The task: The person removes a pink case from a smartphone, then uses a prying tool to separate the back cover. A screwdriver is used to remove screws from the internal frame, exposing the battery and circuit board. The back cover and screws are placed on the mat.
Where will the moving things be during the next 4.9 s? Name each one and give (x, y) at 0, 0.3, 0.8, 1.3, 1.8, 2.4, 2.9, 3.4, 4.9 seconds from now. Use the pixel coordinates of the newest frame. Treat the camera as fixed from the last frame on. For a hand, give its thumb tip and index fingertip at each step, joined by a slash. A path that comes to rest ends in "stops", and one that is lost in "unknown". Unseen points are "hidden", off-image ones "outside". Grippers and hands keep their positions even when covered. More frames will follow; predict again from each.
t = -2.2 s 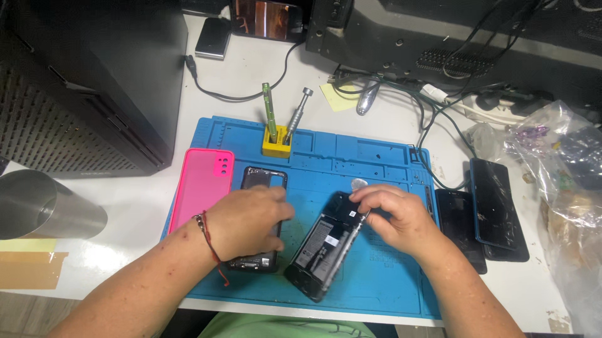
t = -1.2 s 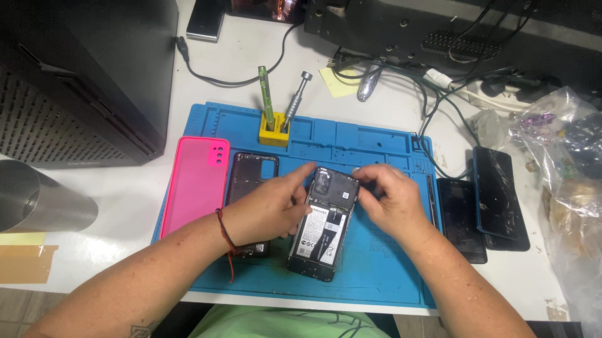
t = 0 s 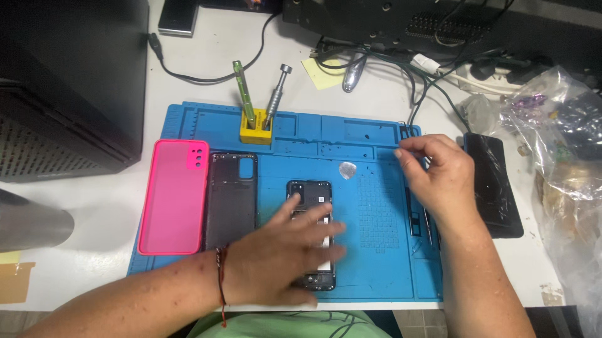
silver precision screwdriver: (276, 96) (276, 96) (276, 96) (276, 96) (276, 96) (287, 91) (341, 156) (361, 162) (348, 175)
left hand: (313, 298)/(345, 249) (310, 301)/(334, 274) (313, 292)/(334, 264) (257, 157)/(253, 157) (273, 132)/(274, 98) (282, 101)/(278, 65) (345, 172)/(347, 152) (314, 179)/(325, 168) (313, 185)/(324, 179)
right hand: (397, 152)/(401, 147) (413, 157)/(416, 153) (412, 172)/(417, 168) (407, 170)/(414, 175) (398, 166)/(405, 169) (402, 167)/(403, 165) (336, 190)/(339, 150) (344, 172)/(345, 156) (332, 186)/(332, 173)

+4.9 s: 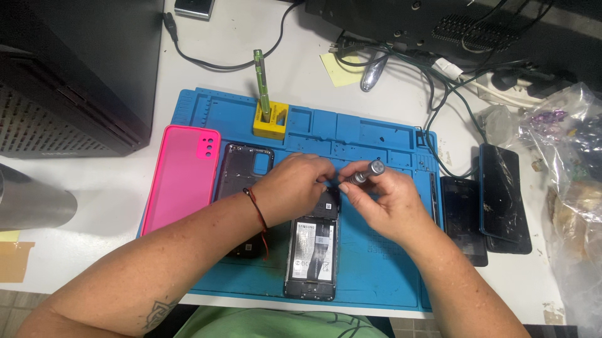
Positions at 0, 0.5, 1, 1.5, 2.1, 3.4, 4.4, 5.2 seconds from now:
silver precision screwdriver: (360, 177) (357, 180) (354, 176) (361, 174) (357, 174) (364, 171) (380, 166) (372, 168)
left hand: (322, 183)/(333, 178) (363, 181)/(365, 179) (362, 180)/(352, 176) (361, 180)/(362, 173) (364, 182)/(367, 171) (331, 180)/(341, 177) (337, 187)/(343, 185) (340, 185)/(343, 183)
right hand: (343, 187)/(344, 173) (342, 191)/(344, 188) (343, 184)/(351, 179) (350, 184)/(350, 184) (349, 192)/(350, 185) (354, 186)/(358, 175) (369, 181)/(374, 164) (360, 184)/(366, 172)

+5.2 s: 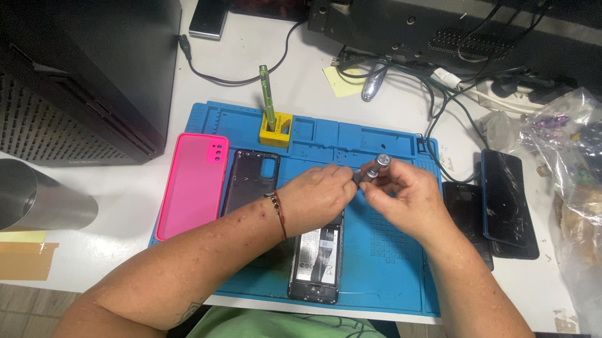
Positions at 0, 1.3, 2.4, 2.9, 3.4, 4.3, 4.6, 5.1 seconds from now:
silver precision screwdriver: (373, 173) (376, 170) (374, 178) (384, 166) (368, 174) (353, 175) (355, 173) (350, 172)
left hand: (342, 190)/(346, 188) (330, 169)/(331, 169) (328, 164)/(328, 167) (299, 184)/(298, 183) (296, 204)/(303, 188) (344, 180)/(353, 166) (354, 175)/(358, 169) (353, 177)/(347, 171)
right hand: (362, 189)/(367, 176) (368, 187)/(372, 176) (369, 186)/(356, 188) (365, 175)/(365, 160) (352, 187)/(357, 171) (340, 186)/(345, 177) (342, 188)/(348, 184) (336, 185)/(343, 182)

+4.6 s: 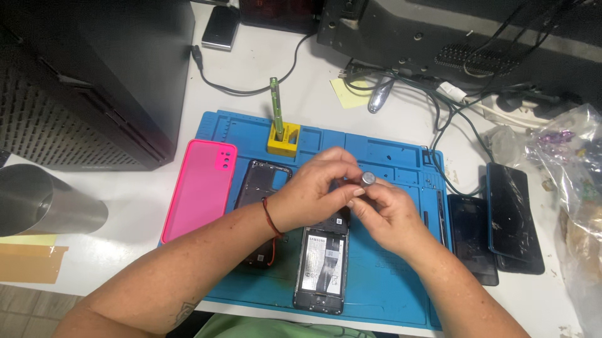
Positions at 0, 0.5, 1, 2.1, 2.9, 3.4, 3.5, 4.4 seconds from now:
small black motherboard cover plate: (332, 221) (332, 221) (332, 221) (349, 218) (335, 220) (329, 220) stops
left hand: (361, 188)/(364, 182) (360, 189)/(353, 184) (363, 201)/(353, 192) (357, 188)/(373, 168) (329, 231)/(327, 204) (346, 202)/(356, 196) (346, 200)/(354, 196) (347, 206)/(354, 191)
right hand: (348, 200)/(354, 196) (342, 197)/(349, 193) (340, 205)/(349, 190) (356, 195)/(352, 188) (359, 202)/(361, 187) (359, 199)/(363, 173) (359, 196)/(367, 172) (355, 198)/(359, 184)

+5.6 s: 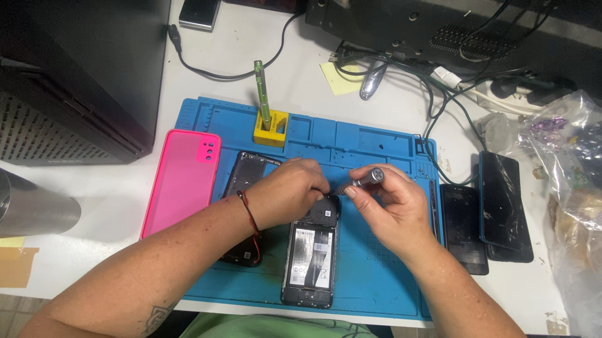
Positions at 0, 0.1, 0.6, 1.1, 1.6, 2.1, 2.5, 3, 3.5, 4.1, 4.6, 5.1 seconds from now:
silver precision screwdriver: (357, 184) (357, 184) (375, 175) (352, 177) (325, 171) (324, 188) (318, 196) (358, 181) (359, 180) (381, 175) (394, 171) (374, 190)
small black motherboard cover plate: (321, 211) (321, 211) (321, 211) (321, 211) (321, 211) (321, 211) (321, 211) (318, 207) (317, 207) (320, 201) (315, 164) (334, 171)
left hand: (322, 193)/(327, 194) (324, 194)/(329, 194) (327, 176)/(331, 174) (293, 195)/(296, 183) (292, 204)/(294, 191) (292, 197)/(296, 192) (293, 196)/(296, 192) (302, 203)/(303, 193) (302, 229)/(302, 199) (307, 195)/(312, 189) (297, 163)/(304, 157) (280, 177)/(284, 161)
right hand: (349, 188)/(354, 176) (349, 188)/(355, 175) (368, 178)/(375, 166) (346, 183)/(349, 169) (320, 173)/(324, 160) (317, 192)/(322, 177) (310, 204)/(314, 189) (351, 188)/(353, 178) (354, 187)/(355, 176) (377, 168)/(383, 162) (391, 160)/(387, 157) (348, 180)/(345, 173)

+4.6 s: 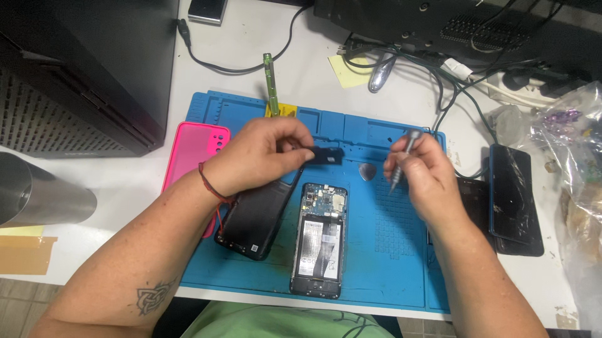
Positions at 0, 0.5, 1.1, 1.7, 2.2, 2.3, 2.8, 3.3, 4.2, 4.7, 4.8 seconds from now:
black phone back cover: (260, 206) (258, 205) (244, 214) (230, 215) (230, 215) (227, 213) (212, 199) stops
pink phone case: (192, 176) (192, 176) (192, 176) (192, 179) (169, 168) stops
silver precision screwdriver: (402, 163) (382, 182) (376, 184) (312, 195) (291, 193) (293, 191) (427, 178) (412, 178) (383, 256) (382, 256) (377, 260)
small black motherboard cover plate: (323, 156) (341, 163) (341, 164) (292, 172) (269, 173) (270, 172) (275, 173) stops
left hand: (305, 155)/(312, 149) (287, 169)/(291, 153) (264, 151)/(266, 157) (235, 177)/(236, 155) (221, 174)/(223, 151) (252, 213)/(244, 163) (251, 274)/(267, 223) (318, 292)/(314, 207) (315, 276)/(335, 234) (308, 282)/(325, 235) (306, 283)/(325, 235)
right hand: (399, 152)/(395, 149) (356, 172)/(353, 165) (363, 171)/(352, 165) (313, 186)/(297, 172) (295, 186)/(280, 174) (296, 183)/(282, 170) (410, 169)/(389, 165) (407, 166)/(395, 173) (371, 267)/(371, 249) (369, 267)/(372, 249) (364, 269)/(366, 254)

